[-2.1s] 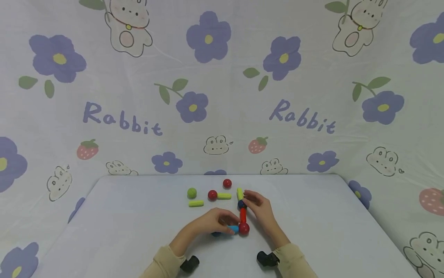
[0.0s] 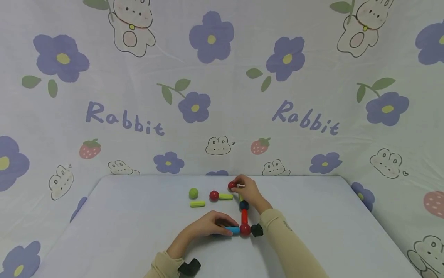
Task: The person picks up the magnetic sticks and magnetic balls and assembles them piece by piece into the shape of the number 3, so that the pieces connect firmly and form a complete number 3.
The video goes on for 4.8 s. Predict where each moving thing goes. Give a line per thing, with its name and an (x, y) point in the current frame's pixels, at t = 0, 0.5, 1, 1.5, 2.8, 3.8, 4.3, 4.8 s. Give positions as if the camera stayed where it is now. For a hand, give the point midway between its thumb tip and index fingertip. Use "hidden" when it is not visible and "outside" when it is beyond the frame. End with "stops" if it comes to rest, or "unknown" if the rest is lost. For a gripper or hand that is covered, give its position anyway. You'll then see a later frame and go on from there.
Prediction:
red magnetic ball: (232, 186) (237, 186) (239, 186) stops
left hand: (238, 221) (238, 221) (238, 221) (238, 220) (238, 219) (224, 189) (223, 190) (221, 191)

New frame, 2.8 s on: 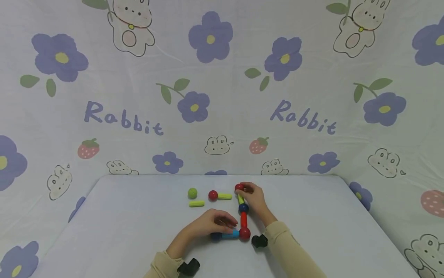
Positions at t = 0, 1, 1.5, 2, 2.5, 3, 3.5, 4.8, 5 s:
red magnetic ball: (213, 195) (213, 195) (213, 193) (211, 193) (210, 192) (208, 191) stops
yellow-green magnetic stick: (225, 196) (225, 196) (224, 196) (221, 195) (220, 196) (218, 196) (216, 193) (236, 202) (236, 202)
left hand: (237, 218) (223, 188) (222, 189) (220, 190) (218, 188) (217, 186) (215, 189) (214, 186) (212, 186)

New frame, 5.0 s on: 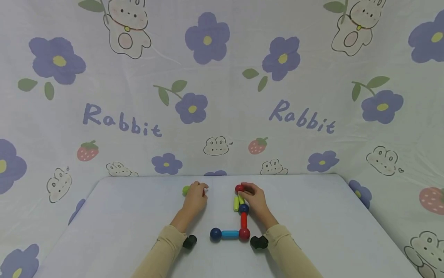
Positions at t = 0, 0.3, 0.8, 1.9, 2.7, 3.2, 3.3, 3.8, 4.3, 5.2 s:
yellow-green magnetic stick: (236, 203) (236, 203) (236, 203) (232, 201) (228, 193) stops
left hand: (211, 187) (217, 186) (238, 193) (234, 197) (229, 189) (229, 188) (230, 187) (229, 186) (227, 182) (205, 192)

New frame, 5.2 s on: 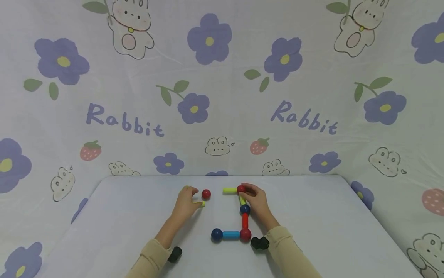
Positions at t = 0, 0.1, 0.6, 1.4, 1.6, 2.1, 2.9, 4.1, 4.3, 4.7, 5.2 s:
red magnetic ball: (206, 195) (206, 195) (205, 193) (211, 190) (214, 190) (217, 190) stops
left hand: (206, 192) (207, 193) (210, 186) (217, 184) (219, 184) (221, 184) (223, 185) (211, 191) (209, 193) (206, 198) (207, 198)

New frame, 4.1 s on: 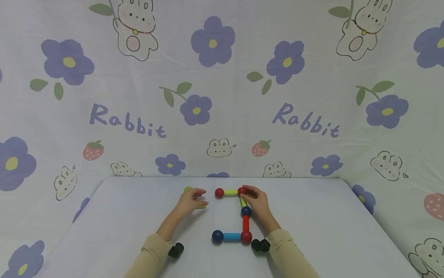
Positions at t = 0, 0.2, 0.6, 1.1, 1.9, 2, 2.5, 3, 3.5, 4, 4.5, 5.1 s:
yellow-green magnetic stick: (201, 206) (201, 206) (199, 205) (201, 205) (214, 206) (216, 206) (224, 209) (231, 211) stops
left hand: (212, 192) (210, 194) (207, 199) (208, 199) (220, 201) (221, 201) (228, 203) (235, 205) (238, 205) (236, 203) (227, 189) (203, 177)

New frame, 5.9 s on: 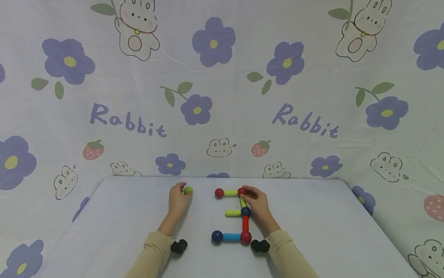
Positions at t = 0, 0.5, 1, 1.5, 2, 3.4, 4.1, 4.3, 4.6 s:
green magnetic ball: (188, 191) (189, 192) (191, 194) (203, 201) (214, 207) (220, 211) stops
left hand: (196, 184) (197, 186) (200, 188) (211, 194) (221, 201) (227, 204) (230, 206) stops

